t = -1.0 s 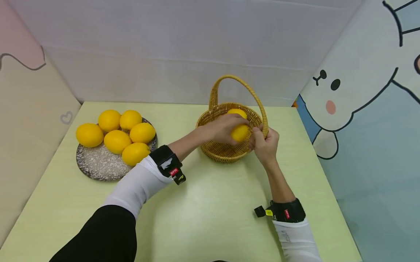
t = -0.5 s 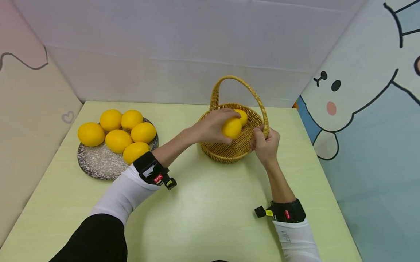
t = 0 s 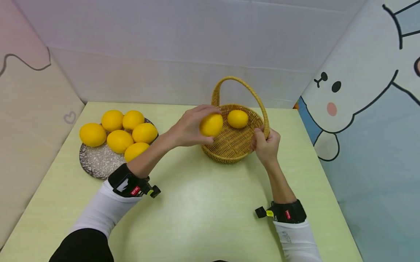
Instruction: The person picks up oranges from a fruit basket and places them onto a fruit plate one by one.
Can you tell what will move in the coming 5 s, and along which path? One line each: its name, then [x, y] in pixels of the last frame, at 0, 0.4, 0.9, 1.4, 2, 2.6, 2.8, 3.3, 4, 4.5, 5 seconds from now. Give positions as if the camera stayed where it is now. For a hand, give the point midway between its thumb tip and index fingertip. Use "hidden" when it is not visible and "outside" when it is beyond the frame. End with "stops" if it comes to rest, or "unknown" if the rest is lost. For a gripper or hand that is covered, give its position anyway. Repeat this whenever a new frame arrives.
yellow-orange citrus fruit: [211, 124] [190, 126] [161, 131] [119, 133] [78, 142] [87, 153] [90, 155] stops
left hand: [216, 126] [195, 126] [167, 132] [125, 134] [86, 141] [95, 152] [98, 156] [100, 157] [103, 154] [105, 140] [127, 133]

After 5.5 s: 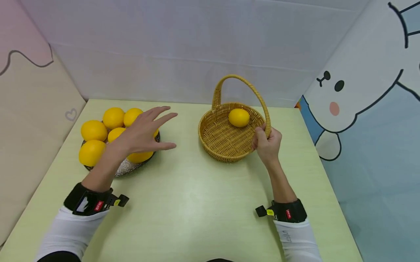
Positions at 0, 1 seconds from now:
left hand: [174, 130] [235, 120]

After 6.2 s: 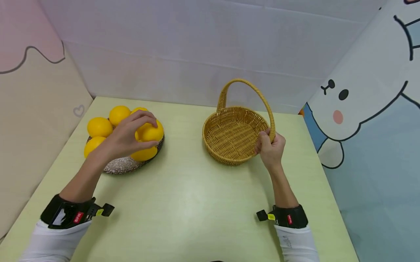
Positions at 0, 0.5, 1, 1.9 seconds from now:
yellow-orange citrus fruit: [150, 133] [127, 145] [116, 154] [119, 161]
left hand: [155, 137] [130, 147] [121, 159] [126, 165]

